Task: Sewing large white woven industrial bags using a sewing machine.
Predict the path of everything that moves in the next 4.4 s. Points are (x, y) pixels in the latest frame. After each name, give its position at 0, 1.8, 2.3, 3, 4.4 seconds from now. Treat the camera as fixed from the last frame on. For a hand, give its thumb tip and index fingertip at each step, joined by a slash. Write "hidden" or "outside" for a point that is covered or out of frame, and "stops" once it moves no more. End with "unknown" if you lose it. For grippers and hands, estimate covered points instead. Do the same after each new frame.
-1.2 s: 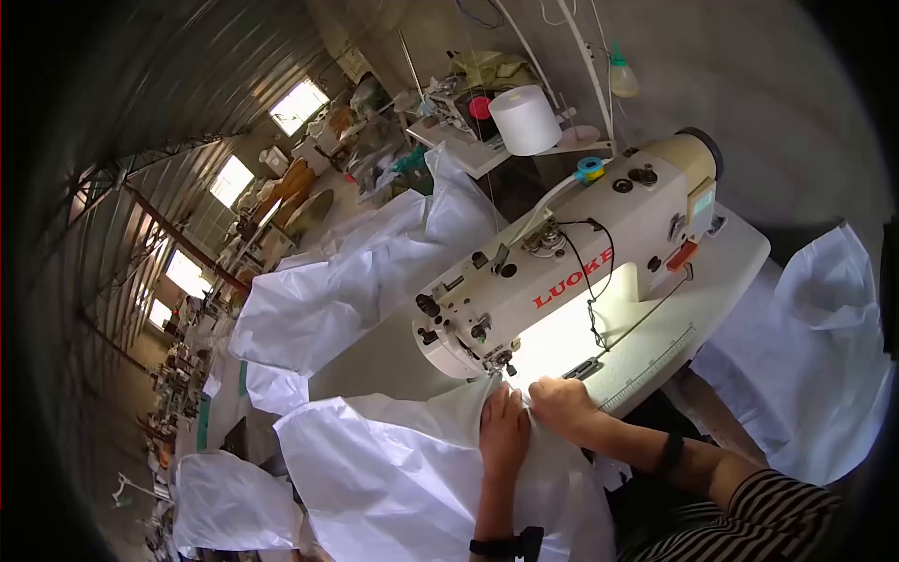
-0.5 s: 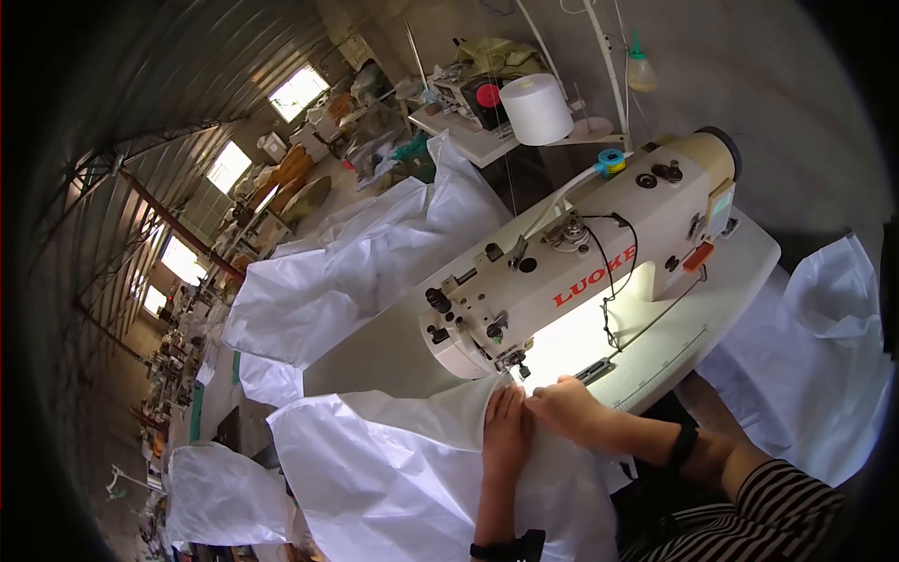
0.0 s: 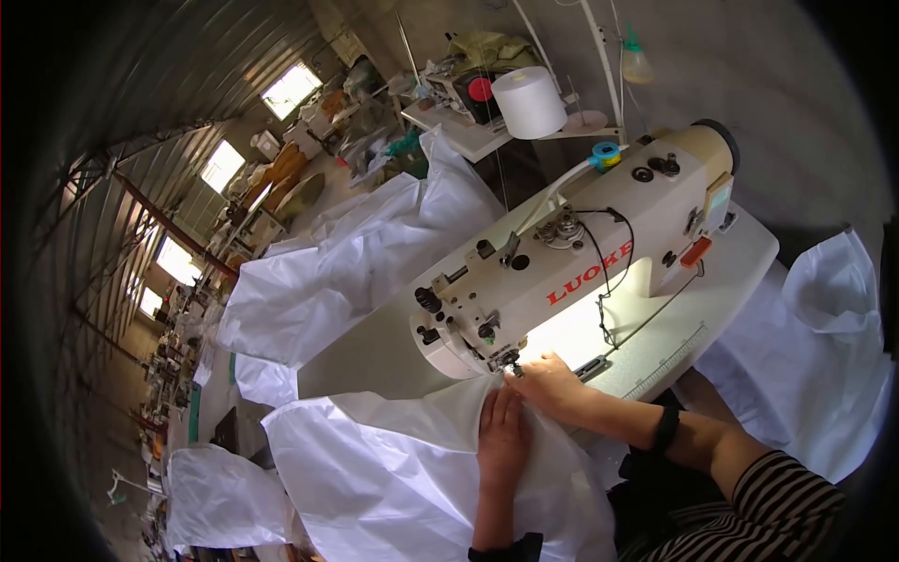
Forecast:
large white woven bag: (424, 481) (433, 502) (438, 510) (439, 513) (434, 482)
left hand: (523, 417)/(520, 394) outside outside outside outside/(536, 551)
right hand: (518, 389)/(521, 387) (592, 518)/(590, 510) outside outside (581, 502)/(579, 476)

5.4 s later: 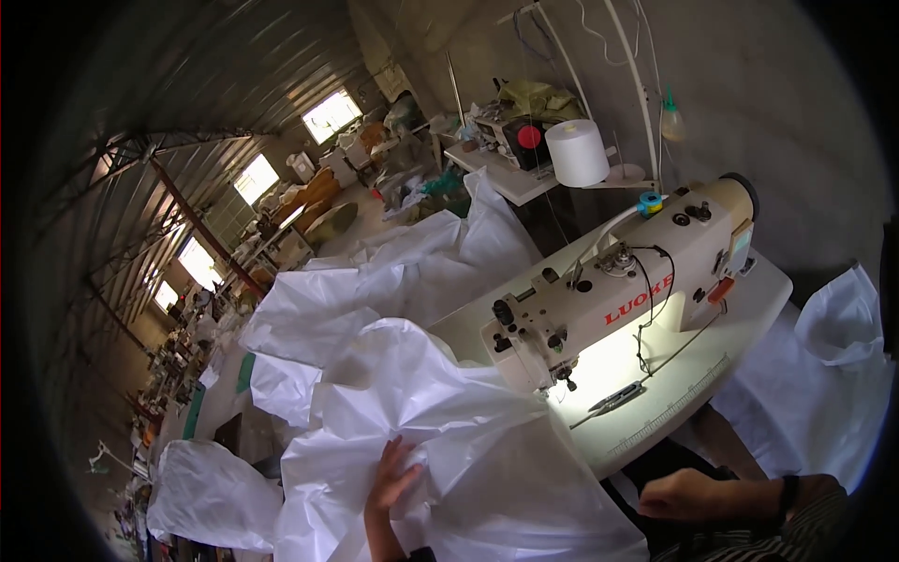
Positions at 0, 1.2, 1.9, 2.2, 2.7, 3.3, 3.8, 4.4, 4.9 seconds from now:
large white woven bag: (442, 457) (454, 471) (461, 490) (450, 518) (455, 532) (473, 494) (463, 483) (469, 485) (472, 491)
left hand: (423, 468)/(412, 448) (529, 427)/(523, 426) (507, 467)/(502, 443) outside/(415, 552) outside (628, 555)/(634, 539) (541, 480)/(528, 457) (575, 491)/(572, 484) (598, 503)/(594, 499)
right hand: (643, 516)/(647, 510) (443, 384)/(460, 381) (553, 437)/(535, 428) (545, 445)/(543, 443) (545, 444)/(545, 442) (567, 429)/(558, 417) (565, 423)/(553, 407) (622, 496)/(632, 482) (614, 535)/(620, 525)

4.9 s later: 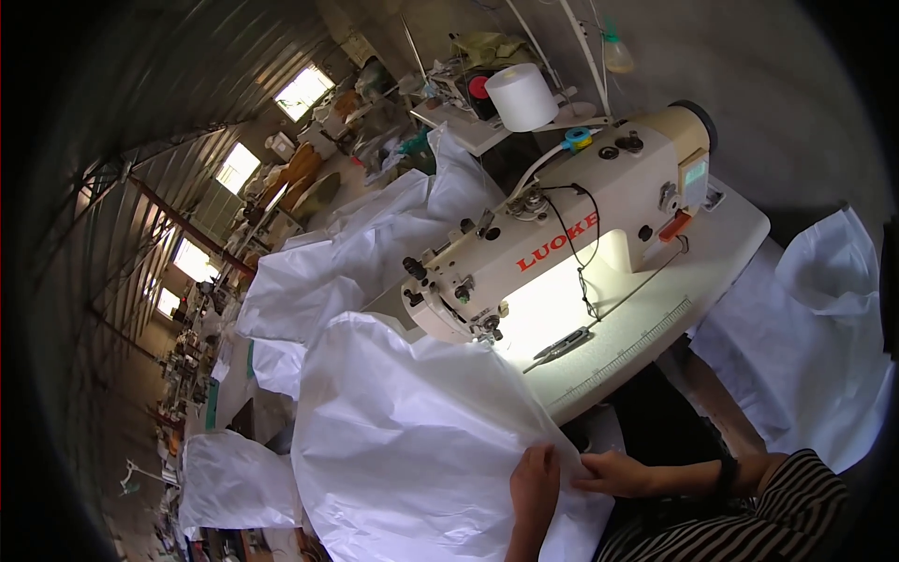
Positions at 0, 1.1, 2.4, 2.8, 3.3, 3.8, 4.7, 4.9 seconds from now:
large white woven bag: (428, 443) (412, 441) (422, 438) (437, 442) (445, 446) (441, 449) (451, 450) (442, 457)
left hand: (554, 455)/(550, 451) (516, 403)/(511, 385) (530, 510)/(500, 492) (531, 509)/(483, 494) (514, 549)/(514, 544) (494, 552)/(494, 547) (563, 556)/(561, 553) (566, 558)/(563, 556)
right hand: (573, 489)/(583, 479) (553, 433)/(540, 405) (563, 504)/(556, 493) (658, 455)/(659, 447) (565, 523)/(564, 524) (566, 529)/(548, 530) (634, 507)/(639, 501) (608, 561)/(602, 559)

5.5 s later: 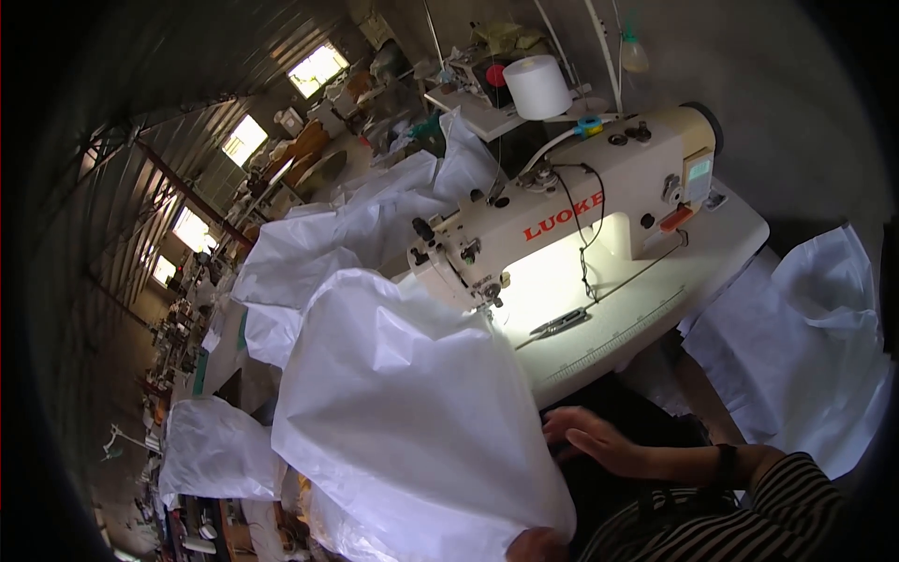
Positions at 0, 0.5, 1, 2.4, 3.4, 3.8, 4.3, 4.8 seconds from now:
large white woven bag: (414, 421) (407, 398) (398, 384) (411, 400) (405, 397) (410, 395) (403, 390) (403, 380)
left hand: (556, 535)/(556, 534) (561, 500)/(559, 504) (517, 411)/(522, 399) (516, 453)/(499, 443) (534, 465)/(536, 464) (590, 466)/(589, 468) (510, 498)/(493, 497) (430, 448)/(424, 446)
right hand: (563, 451)/(550, 429) (532, 406)/(528, 378) (513, 370)/(511, 348) (571, 508)/(580, 503) (562, 471)/(562, 461) (565, 426)/(562, 397) (567, 443)/(548, 416) (536, 405)/(524, 378)

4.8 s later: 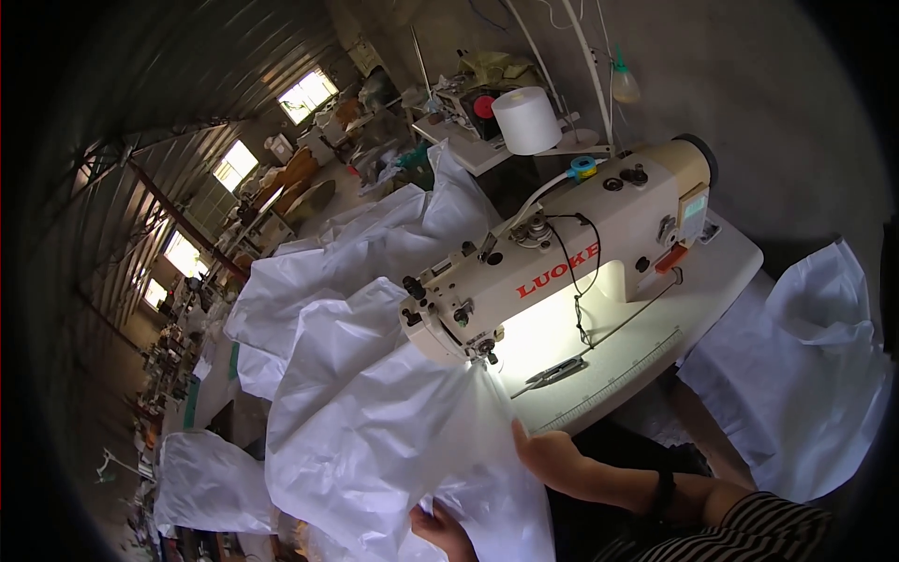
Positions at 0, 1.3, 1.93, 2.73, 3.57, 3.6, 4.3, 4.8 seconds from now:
large white woven bag: (400, 429) (390, 452) (364, 480) (328, 401) (393, 443) (395, 443) (396, 456) (396, 447)
left hand: (429, 494)/(423, 492) (541, 508)/(508, 497) (476, 530)/(455, 514) (358, 484)/(353, 470) (393, 504)/(370, 484) (393, 499)/(371, 478) (373, 542)/(365, 537) (591, 559)/(589, 559)
right hand: (535, 449)/(522, 423) (560, 455)/(557, 455) (539, 466)/(529, 464) (494, 494)/(479, 479) (574, 507)/(575, 507) (572, 506)/(573, 505) (585, 517)/(583, 512) (592, 493)/(587, 499)

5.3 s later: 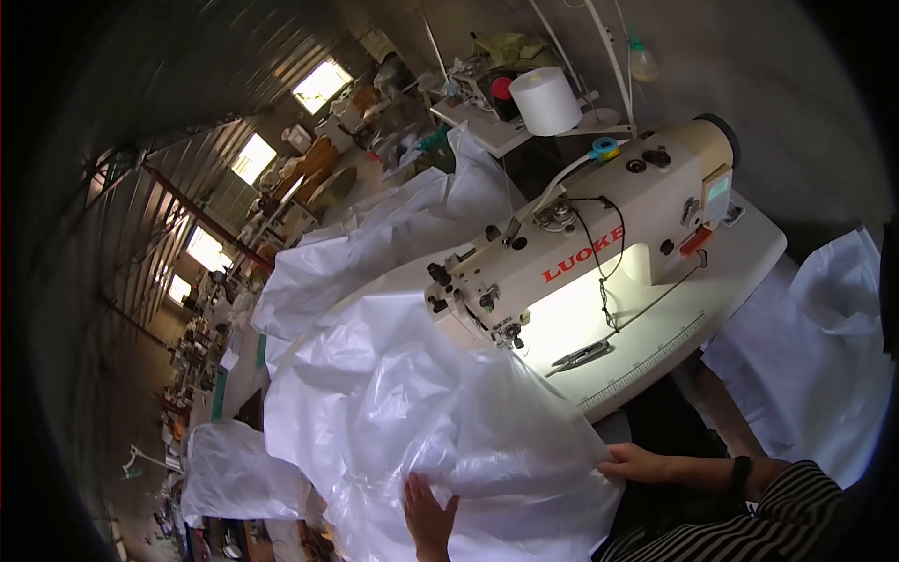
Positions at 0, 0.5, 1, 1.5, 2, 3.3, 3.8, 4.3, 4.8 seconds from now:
large white woven bag: (428, 429) (411, 425) (405, 415) (408, 419) (406, 418) (425, 435) (445, 461) (423, 453) (430, 453)
left hand: (457, 497)/(423, 479) (607, 481)/(607, 478) (356, 411)/(342, 392) (355, 419)/(339, 399) (269, 407)/(272, 397) (633, 558)/(636, 559) (456, 519)/(441, 512) (503, 418)/(512, 400) (545, 419)/(532, 391)
right hand: (599, 472)/(591, 467) (571, 456)/(574, 447) (577, 452)/(582, 453) (579, 451)/(579, 450) (576, 452)/(579, 452) (581, 475)/(573, 473) (612, 494)/(621, 494) (591, 492)/(604, 483) (553, 396)/(551, 378)

